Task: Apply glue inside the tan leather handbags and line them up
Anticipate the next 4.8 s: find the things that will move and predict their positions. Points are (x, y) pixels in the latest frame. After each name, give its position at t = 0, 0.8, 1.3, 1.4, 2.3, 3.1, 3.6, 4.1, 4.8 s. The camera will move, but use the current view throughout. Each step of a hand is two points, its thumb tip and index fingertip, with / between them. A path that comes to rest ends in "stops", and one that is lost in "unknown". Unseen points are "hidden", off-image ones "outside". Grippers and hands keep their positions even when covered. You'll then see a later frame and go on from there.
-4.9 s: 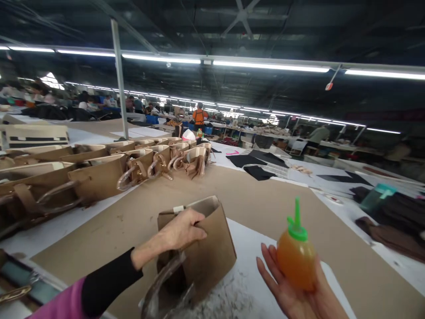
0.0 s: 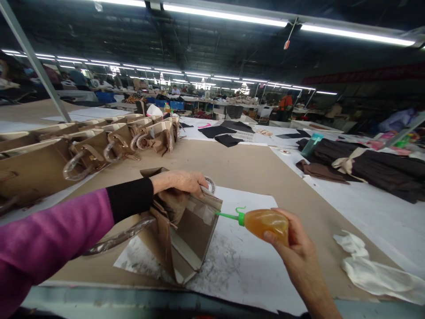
tan leather handbag: (183, 229) (180, 228) (166, 248) (158, 261) (158, 247) (158, 250) (156, 252) (157, 253) (157, 249)
glue bottle with green nozzle: (265, 224) (246, 263) (242, 275) (241, 274) (236, 228) (232, 233) (230, 241) (226, 259) (222, 281)
left hand: (201, 198)/(204, 200) (201, 201)/(203, 203) (190, 217)/(198, 218) (188, 227)/(193, 223) (177, 221)/(187, 209) (177, 222)/(186, 213) stops
right hand: (267, 229)/(274, 213) (245, 266)/(248, 247) (242, 279)/(246, 258) (241, 278)/(244, 258) (236, 227)/(242, 219) (233, 231)/(237, 225) (230, 240)/(234, 233) (226, 258)/(228, 247) (223, 285)/(227, 264)

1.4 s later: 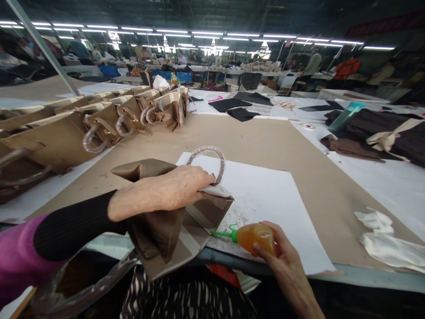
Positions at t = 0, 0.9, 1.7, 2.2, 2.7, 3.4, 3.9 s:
tan leather handbag: (176, 222) (175, 211) (175, 213) (174, 215) (175, 216) (174, 212) (175, 212)
glue bottle with green nozzle: (254, 238) (250, 199) (246, 203) (244, 210) (240, 225) (236, 242) (239, 235)
left hand: (203, 195)/(208, 191) (191, 190)/(201, 179) (192, 191)/(200, 183) stops
right hand: (255, 242)/(258, 226) (251, 198)/(257, 191) (248, 202)/(252, 196) (245, 209)/(248, 203) (240, 224)/(242, 215) (237, 245)/(241, 229) (240, 237)/(244, 225)

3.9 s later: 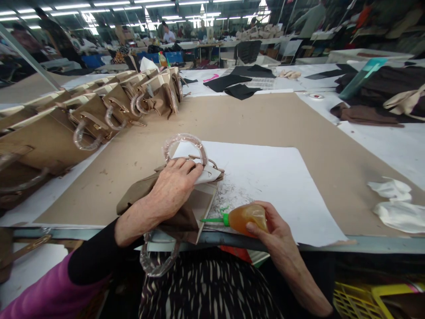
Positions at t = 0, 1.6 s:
glue bottle with green nozzle: (246, 219) (244, 240)
right hand: (247, 221)/(251, 208) (246, 240)/(250, 225)

